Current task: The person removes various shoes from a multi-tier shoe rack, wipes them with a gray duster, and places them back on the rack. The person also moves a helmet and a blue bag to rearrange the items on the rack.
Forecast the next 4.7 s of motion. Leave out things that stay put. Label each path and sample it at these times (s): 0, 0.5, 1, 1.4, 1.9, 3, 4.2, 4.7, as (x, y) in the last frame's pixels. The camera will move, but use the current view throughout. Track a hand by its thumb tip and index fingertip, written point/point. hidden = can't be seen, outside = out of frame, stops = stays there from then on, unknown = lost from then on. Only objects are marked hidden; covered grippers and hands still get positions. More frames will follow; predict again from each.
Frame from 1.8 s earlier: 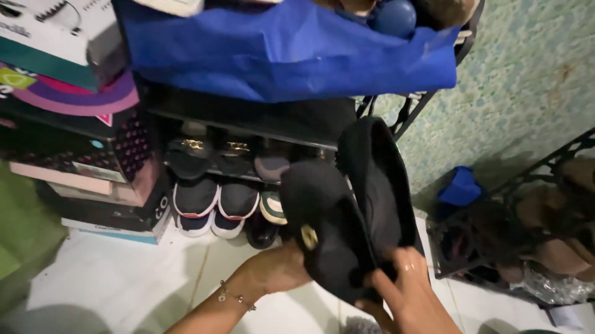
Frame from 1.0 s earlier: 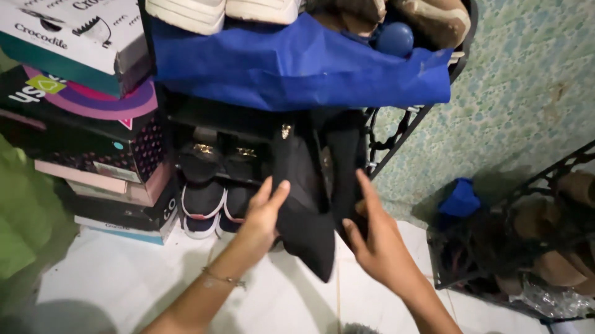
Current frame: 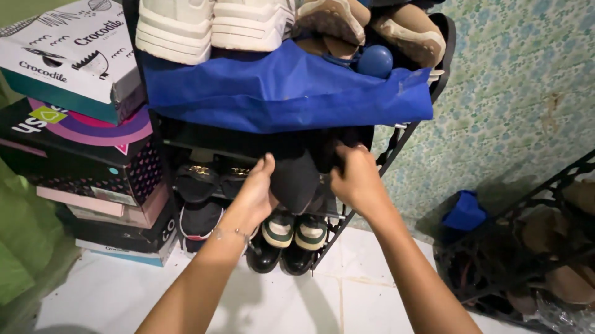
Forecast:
black pointed flat shoe: (294, 174) (306, 160) (314, 152) (318, 149) (311, 149) (307, 174) stops
black pointed flat shoe: (346, 153) (348, 148) (350, 165) (353, 163) (348, 159) (345, 176) stops
left hand: (269, 154)/(284, 153) (288, 128)/(281, 121) (329, 152)/(291, 122) (333, 174)/(304, 130) (330, 168)/(290, 122) (310, 207)/(283, 160) (227, 201)/(234, 185) (28, 83)/outside
right hand: (337, 170)/(340, 146) (335, 175)/(339, 140) (340, 184)/(359, 159) (345, 187)/(360, 165) (343, 178)/(362, 166) (333, 217)/(331, 211) outside/(411, 2) outside

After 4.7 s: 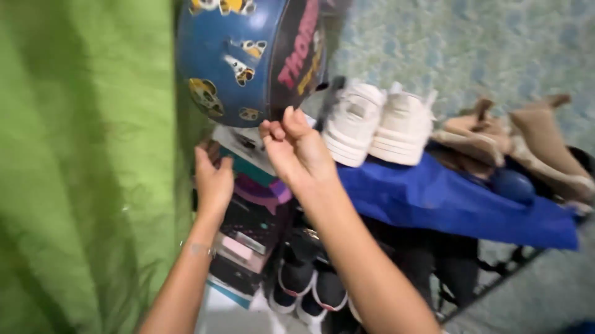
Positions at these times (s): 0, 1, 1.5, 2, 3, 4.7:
blue panda helmet: (253, 56) (286, 114) stops
beige knit sneaker: (472, 137) (472, 137) (472, 137) (472, 137) (505, 149) (435, 199)
beige knit sneaker: (550, 153) (550, 153) (550, 153) (550, 153) (550, 153) outside
left hand: (226, 155)/(211, 139) (237, 137)/(230, 134) (232, 141)/(218, 137) (235, 226)/(206, 211) (426, 271)/(429, 267) (410, 248)/(411, 219)
right hand: (292, 109)/(296, 111) (264, 168)/(282, 141) (258, 203)/(262, 172) (272, 270)/(266, 233) (496, 185)/(529, 144) outside

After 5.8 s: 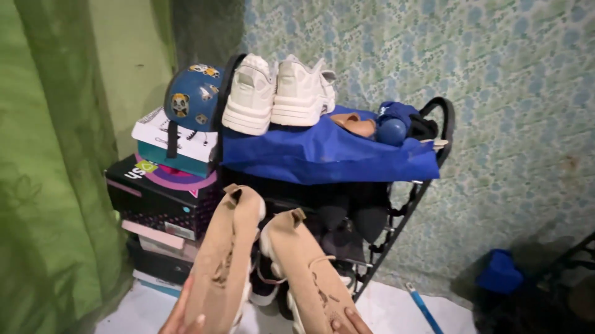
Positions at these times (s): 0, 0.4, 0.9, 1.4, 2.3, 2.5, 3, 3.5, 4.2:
beige knit sneaker: (223, 264) (237, 234) (245, 204) (251, 192) (245, 183) (250, 186) stops
beige knit sneaker: (307, 274) (306, 242) (297, 213) (294, 198) (290, 189) (302, 193) stops
folded blue umbrella: (394, 123) (394, 123) (394, 123) (394, 123) (394, 123) (394, 123) (407, 115) (402, 108) hidden
tan shoe inserts: (354, 124) (354, 124) (354, 124) (354, 124) (354, 124) (354, 124) (367, 130) (371, 127) (287, 327)
black sock: (424, 128) (424, 128) (424, 128) (424, 128) (424, 128) (424, 128) (424, 128) (437, 114) hidden
left hand: (206, 310)/(197, 273) (218, 275)/(210, 242) (230, 216)/(227, 191) (243, 190)/(243, 174) (256, 210)/(242, 185) (278, 228)/(274, 200) (361, 143)/(364, 121) (363, 141)/(369, 114) (289, 323)/(299, 309)
right hand: (339, 332)/(335, 318) (323, 296)/(316, 275) (303, 260)/(297, 230) (294, 220)/(289, 198) (286, 233)/(287, 200) (299, 240)/(297, 215) (384, 131)/(414, 108) (388, 148)/(398, 117) unknown

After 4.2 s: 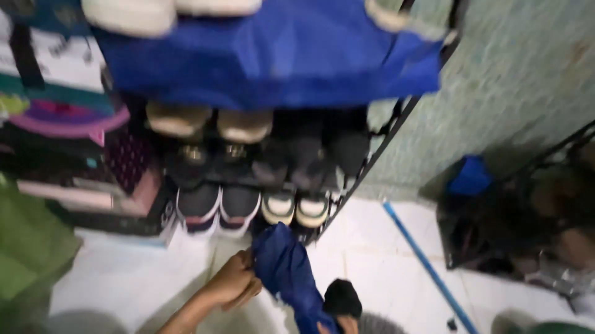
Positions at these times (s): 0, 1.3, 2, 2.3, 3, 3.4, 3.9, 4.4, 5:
tan shoe inserts: (249, 278) outside outside stops
black sock: hidden outside (283, 320) (285, 272) (272, 195) (253, 229) (245, 273) (270, 296) (274, 279)
cream insole: (395, 19) (395, 19) (395, 19) (395, 19) (395, 19) outside (493, 184) (304, 255) (314, 246)
left hand: (250, 275)/(261, 258) outside/(246, 316) (271, 308)/(268, 302) (265, 247)/(273, 248) (248, 200)/(256, 183) (242, 238)/(241, 216) (245, 258)/(243, 246) (283, 264)/(289, 274) (294, 264)/(289, 265)

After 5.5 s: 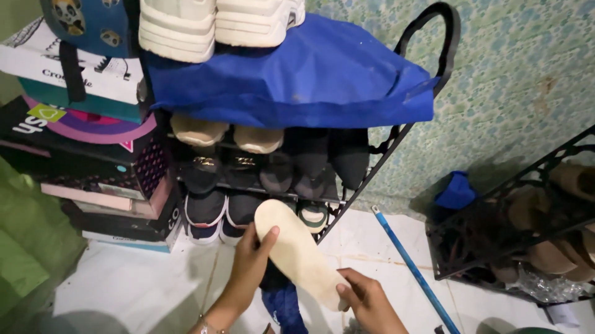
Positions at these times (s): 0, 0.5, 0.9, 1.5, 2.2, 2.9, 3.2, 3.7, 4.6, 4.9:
black sock: (272, 274) (250, 262) (251, 265) (265, 239) (277, 259) (299, 238) (319, 215) (360, 134) hidden hidden
cream insole: (299, 254) (340, 214) (334, 184) (334, 181) (331, 188) stops
left hand: (277, 231)/(275, 223) (258, 235)/(259, 237) (257, 237)/(258, 236) (261, 236)/(261, 226) (261, 240)/(252, 223) (273, 238)/(277, 235) (258, 241)/(258, 236) (265, 242)/(263, 237) (352, 181)/(353, 169) (326, 189)/(326, 194)
right hand: (336, 288)/(331, 279) (353, 241)/(353, 238) (339, 188)/(342, 186) (335, 196)/(350, 184) (288, 262)/(290, 253) (311, 243)/(302, 227) (319, 225)/(324, 211) (362, 130)/(357, 119) (346, 147)/(347, 143) (334, 190)/(336, 168)

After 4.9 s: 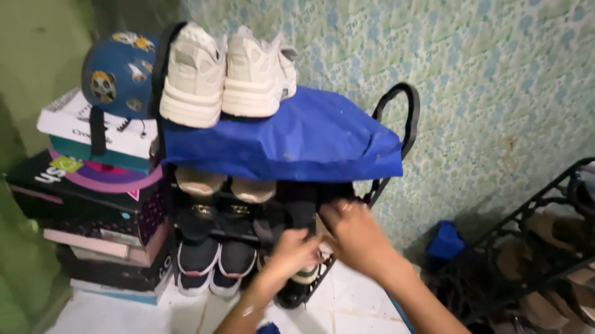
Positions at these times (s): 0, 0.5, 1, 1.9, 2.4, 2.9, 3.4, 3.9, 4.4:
pair of white sneakers: (225, 74) (216, 75) (212, 80) (144, 294) outside outside outside hidden hidden
blue fabric bag: (284, 137) (284, 137) (284, 137) (284, 137) (284, 137) (284, 137) (288, 138) (292, 130) (300, 122)
left hand: (317, 237)/(317, 241) (178, 255)/(183, 248) (176, 245)/(190, 236) outside outside outside/(156, 329) (191, 244)/(201, 227) (207, 173)/(221, 170) (233, 121)/(234, 116)
right hand: (322, 237)/(323, 217) (192, 94)/(214, 32) (202, 97)/(225, 87) outside/(215, 325) outside unknown

